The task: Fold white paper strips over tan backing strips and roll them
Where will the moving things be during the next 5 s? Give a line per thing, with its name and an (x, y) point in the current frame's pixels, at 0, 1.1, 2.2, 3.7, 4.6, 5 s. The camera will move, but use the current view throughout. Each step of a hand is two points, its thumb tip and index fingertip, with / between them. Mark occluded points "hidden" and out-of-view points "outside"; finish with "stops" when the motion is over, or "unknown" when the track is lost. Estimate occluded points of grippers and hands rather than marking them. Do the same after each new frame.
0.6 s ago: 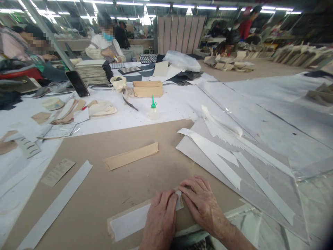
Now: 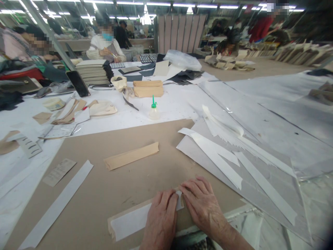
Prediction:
left hand: (173, 204)/(179, 197) (173, 205)/(179, 195) (173, 205)/(181, 195) (175, 206)/(181, 196) (178, 199)/(184, 195) (171, 201)/(177, 198)
right hand: (186, 194)/(178, 189) (195, 204)/(181, 196) (192, 202)/(180, 192) (196, 203)/(185, 195) (191, 222)/(180, 210) (191, 221)/(181, 211)

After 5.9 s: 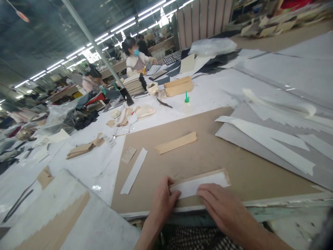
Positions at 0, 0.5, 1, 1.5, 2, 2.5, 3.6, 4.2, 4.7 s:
left hand: (175, 191)/(173, 184) (166, 192)/(167, 177) (170, 198)/(172, 197) (169, 204)/(173, 196) (168, 204)/(173, 195) (167, 208)/(174, 195) (166, 200)/(173, 192) (166, 202)/(173, 191) (167, 189)/(168, 188)
right hand: (207, 198)/(197, 195) (188, 200)/(178, 195) (189, 201)/(174, 197) (189, 202)/(171, 194) (190, 202)/(171, 192) (188, 204)/(174, 197) (189, 203)/(176, 197) (185, 201)/(173, 192) (184, 203)/(173, 192)

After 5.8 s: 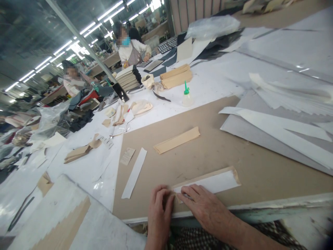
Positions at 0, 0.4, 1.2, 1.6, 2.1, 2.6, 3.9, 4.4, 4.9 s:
tan strip lined with white paper: (205, 185) (206, 185) (206, 185) (206, 185) (207, 185) (202, 189) (210, 192) (209, 193) (209, 195)
left hand: (169, 195)/(170, 193) (173, 200)/(176, 195) (171, 200)/(174, 194) (172, 199)/(175, 192) (173, 198)/(175, 191) (179, 198)/(173, 188) (174, 189)/(175, 190) (175, 200)/(177, 193) (183, 194)/(185, 189)
right hand: (189, 206)/(177, 195) (189, 206)/(177, 195) (190, 205)/(177, 195) (190, 205)/(177, 195) (189, 206)/(178, 196) (192, 203)/(190, 194) (186, 188)/(184, 187) (186, 193)/(182, 191) (201, 191)/(195, 189)

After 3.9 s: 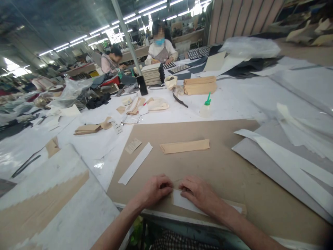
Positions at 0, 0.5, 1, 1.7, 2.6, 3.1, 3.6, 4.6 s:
tan strip lined with white paper: (206, 204) (205, 204) (205, 206) (209, 209) (214, 212) (213, 212) (218, 214) (216, 216)
left hand: (171, 190)/(172, 191) (170, 201)/(173, 195) (178, 197)/(181, 194) (190, 205)/(196, 194) (215, 211)/(226, 209) (219, 213)/(228, 210) (229, 211)/(239, 207) (238, 222)/(249, 213)
right hand: (183, 192)/(181, 191) (182, 197)/(178, 194) (198, 201)/(191, 196) (222, 208)/(212, 203) (239, 215)/(231, 210) (241, 217)/(232, 210) (274, 235)/(260, 227) (277, 241)/(259, 215)

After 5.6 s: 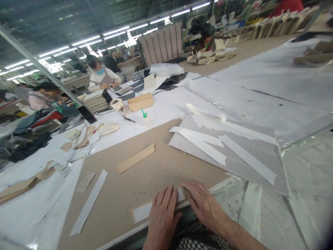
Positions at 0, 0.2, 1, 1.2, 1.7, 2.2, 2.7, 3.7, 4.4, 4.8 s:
tan strip lined with white paper: (158, 206) (159, 214) (172, 241) (171, 241) (165, 231) (168, 217) (168, 215) (171, 220) (175, 220) (174, 218)
left hand: (176, 208)/(177, 191) (175, 209)/(180, 201) (165, 228)/(169, 219) (163, 225)/(168, 222) (156, 215)/(157, 215) (158, 212)/(159, 215) (157, 211)/(158, 215) (158, 208)/(161, 206) (161, 207)/(165, 209) (159, 205)/(162, 209)
right hand: (193, 197)/(181, 185) (198, 204)/(185, 188) (178, 215)/(174, 223) (173, 219)/(170, 227) (165, 210)/(162, 212) (165, 206)/(161, 209) (166, 206)/(163, 208) (167, 203)/(166, 209) (168, 203)/(168, 208) (166, 205)/(162, 206)

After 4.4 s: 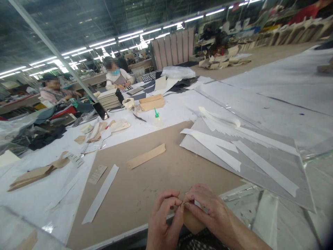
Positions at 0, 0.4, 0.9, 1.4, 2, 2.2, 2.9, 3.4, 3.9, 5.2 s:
tan strip lined with white paper: (193, 219) (192, 218) (186, 223) (184, 225) (194, 231) (190, 232) (191, 231) (193, 220) (178, 188) (177, 193)
left hand: (178, 206)/(182, 208) (175, 203)/(179, 207) (176, 206)/(180, 198) (170, 203)/(171, 210) (181, 206)/(180, 210) (181, 206)/(179, 215) (185, 205)/(181, 214) (191, 213)/(190, 206) (155, 193)/(152, 188) (168, 205)/(161, 190)
right hand: (186, 201)/(186, 207) (184, 204)/(179, 204) (181, 204)/(188, 204) (186, 193)/(182, 201) (189, 203)/(193, 214) (190, 202)/(190, 211) (190, 198)/(193, 212) (198, 180)/(196, 188) (202, 175)/(204, 177) (196, 205)/(192, 189)

